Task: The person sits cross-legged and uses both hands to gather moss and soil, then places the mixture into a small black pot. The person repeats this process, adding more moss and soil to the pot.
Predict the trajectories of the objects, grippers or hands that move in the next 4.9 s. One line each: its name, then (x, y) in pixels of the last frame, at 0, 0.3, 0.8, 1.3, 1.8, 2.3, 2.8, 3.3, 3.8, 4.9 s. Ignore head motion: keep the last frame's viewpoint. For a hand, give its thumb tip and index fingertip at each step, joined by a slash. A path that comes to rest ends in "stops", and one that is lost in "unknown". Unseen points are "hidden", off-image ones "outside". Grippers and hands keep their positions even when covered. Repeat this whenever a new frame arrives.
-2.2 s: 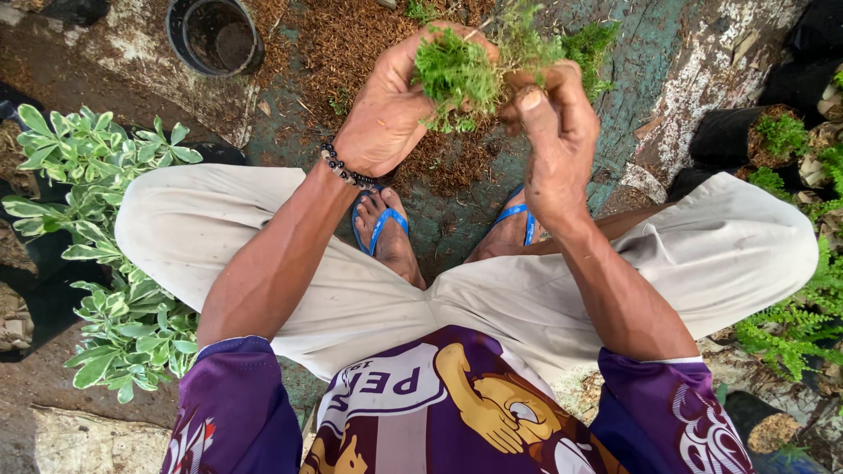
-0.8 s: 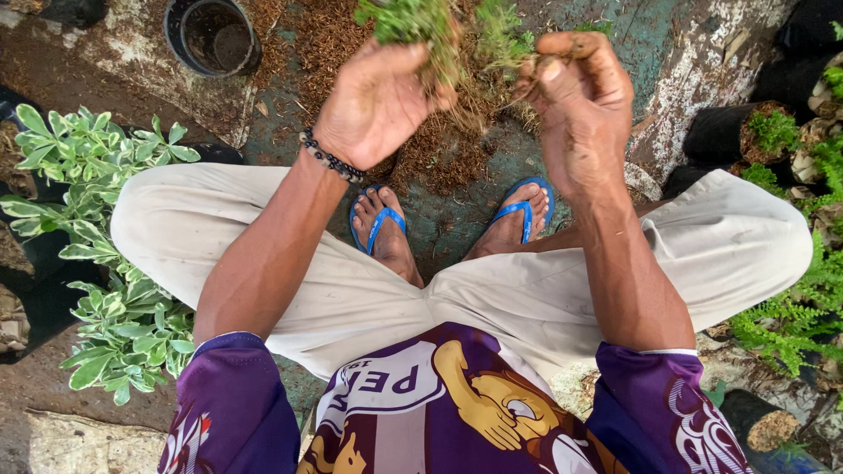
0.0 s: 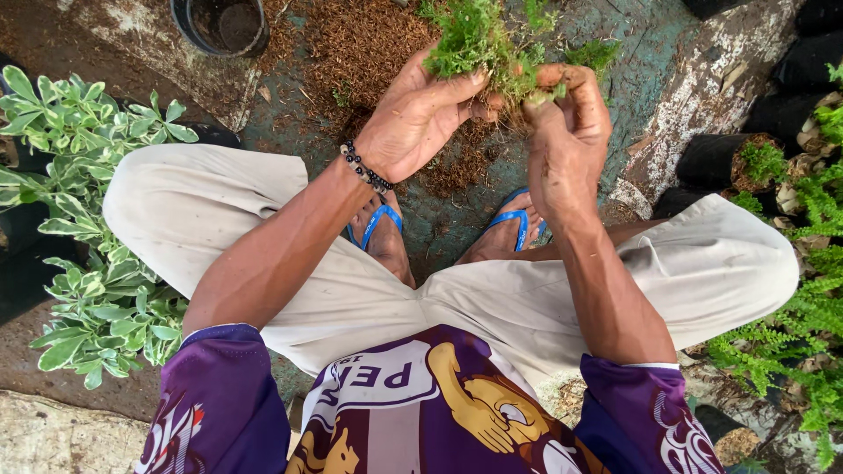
bright green moss bunch: (474, 42) (465, 35) (468, 52) (476, 57) (482, 69) (508, 89) (506, 90) (503, 100) (496, 133) (468, 89)
left hand: (473, 78)/(488, 48) (470, 70)/(488, 46) (472, 91)/(487, 44) (477, 93)/(492, 68) (480, 102)/(484, 40) (502, 127)/(494, 57) (488, 117)/(499, 88) (489, 126)/(501, 96) (465, 146)/(479, 114) (465, 127)/(485, 117)
right hand: (536, 98)/(546, 83) (566, 80)/(573, 73) (546, 99)/(549, 86) (544, 94)/(546, 83) (518, 103)/(522, 92) (523, 98)/(528, 86) (518, 106)/(522, 98) (516, 113)/(514, 101) (530, 114)/(533, 115) (525, 112)/(523, 83)

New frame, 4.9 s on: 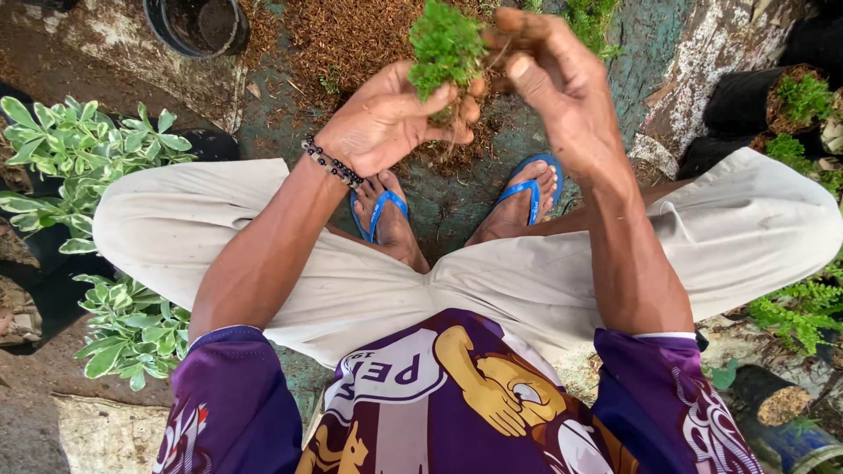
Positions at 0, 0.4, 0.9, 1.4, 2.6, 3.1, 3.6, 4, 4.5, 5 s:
bright green moss bunch: (445, 50) (447, 47) (449, 68) (192, 12) outside outside outside outside outside outside
left hand: (446, 93)/(468, 79) (450, 86)/(473, 78) (431, 106)/(457, 95) (232, 6)/(248, 14) outside outside (405, 52)/outside (404, 28)/outside outside (313, 25)/outside
right hand: (510, 67)/(506, 35) (501, 61)/(508, 62) (474, 100)/(470, 57) (453, 133)/(451, 121) (397, 18)/(387, 4) outside (423, 16)/outside (411, 29)/(424, 13) (430, 89)/(428, 78) (393, 48)/(364, 59)

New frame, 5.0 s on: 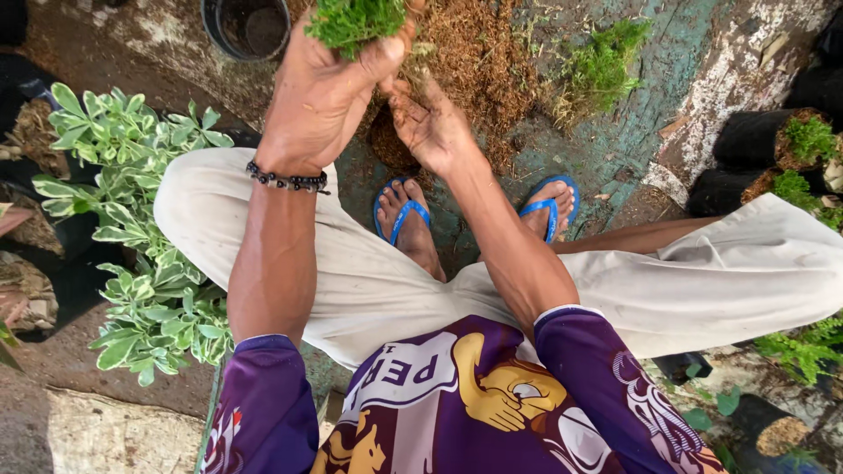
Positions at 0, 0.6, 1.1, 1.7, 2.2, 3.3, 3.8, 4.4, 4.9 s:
bright green moss bunch: (357, 21) (335, 18) (392, 9) (432, 55) (448, 71) (454, 108) (456, 121) (474, 86) (461, 70)
small green moss sprig: hidden outside (484, 10) hidden hidden hidden hidden hidden hidden
left hand: (394, 50)/(388, 11) (374, 75)/(367, 34) (421, 55)/(414, 16) (439, 100)/(437, 43) (450, 112)/(450, 56) (427, 142)/(424, 117) (426, 145)/(410, 123) (461, 129)/(444, 32) (452, 102)/(440, 32)
right hand: (432, 72)/(404, 80) (419, 24)/(413, 20) (470, 39)/(474, 24) (456, 86)/(449, 49) (474, 103)/(480, 66) (443, 155)/(408, 104) (447, 144)/(446, 112) (467, 101)/(470, 74) (469, 96)/(459, 64)

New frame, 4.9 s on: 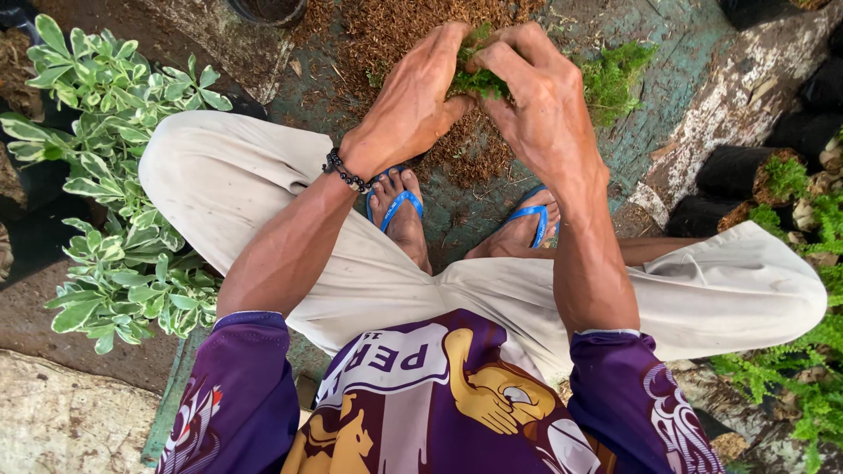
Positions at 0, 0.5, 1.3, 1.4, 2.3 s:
bright green moss bunch: (479, 71) (480, 63) (441, 32) (445, 34) (457, 43)
loose moss clump with brown roots: (611, 80) (611, 80) (611, 80) (609, 102) (579, 79)
left hand: (465, 101)/(463, 29) (461, 94)/(467, 43) (444, 59)/(440, 22) (448, 60)/(442, 26) (453, 73)/(452, 38)
right hand: (485, 97)/(481, 65) (474, 88)/(479, 45) (597, 127)/(611, 133) (584, 121)/(597, 128) (649, 86)/(658, 86)

